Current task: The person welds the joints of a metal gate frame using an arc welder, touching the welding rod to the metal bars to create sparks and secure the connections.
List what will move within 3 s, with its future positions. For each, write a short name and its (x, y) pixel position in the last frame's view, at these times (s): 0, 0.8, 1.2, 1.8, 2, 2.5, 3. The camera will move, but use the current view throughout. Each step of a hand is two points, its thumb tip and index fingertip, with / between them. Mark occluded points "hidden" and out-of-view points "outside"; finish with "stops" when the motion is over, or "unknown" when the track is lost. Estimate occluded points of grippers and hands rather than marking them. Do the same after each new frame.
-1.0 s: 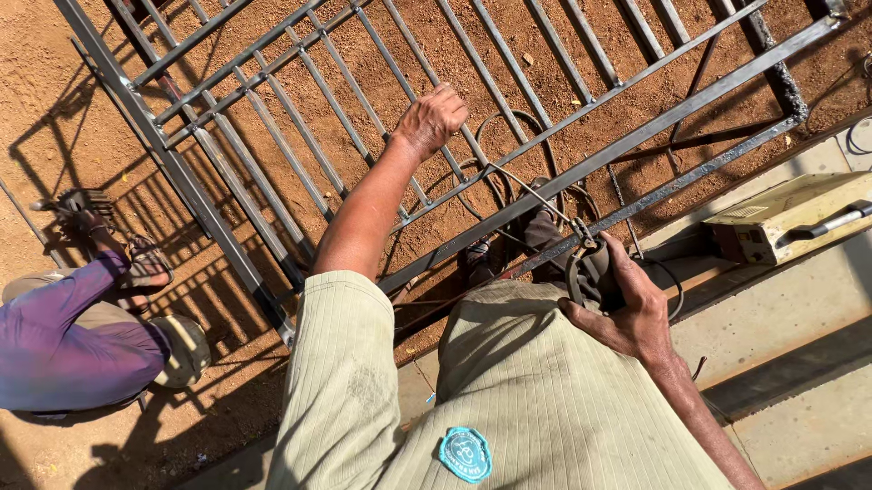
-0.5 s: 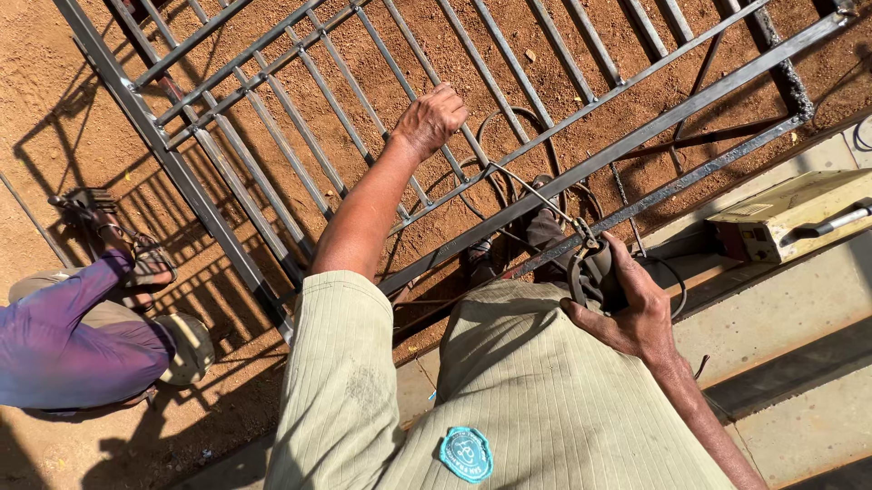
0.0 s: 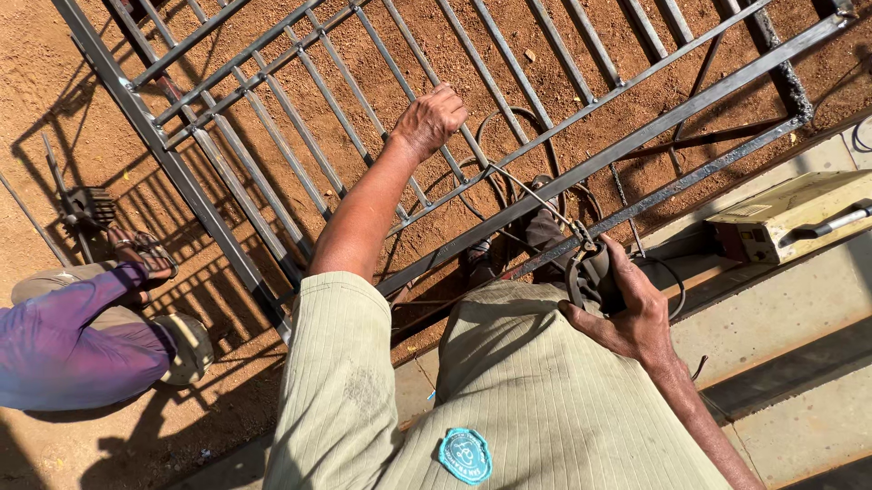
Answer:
welding electrode holder with rod: (591, 275) (589, 279) (589, 279) (589, 278) (590, 278) (624, 267) (684, 250)
left hand: (453, 104)/(449, 119) (450, 103)/(446, 123) (455, 105)/(446, 126) (452, 108)/(450, 123) (453, 106)/(450, 120) (454, 103)/(454, 119) (457, 134)/(451, 147)
right hand: (565, 307)/(604, 237) (562, 311)/(601, 241) (562, 309)/(599, 239) (564, 309)/(603, 238) (562, 310)/(601, 237) (585, 292)/(644, 232) (633, 269)/(713, 226)

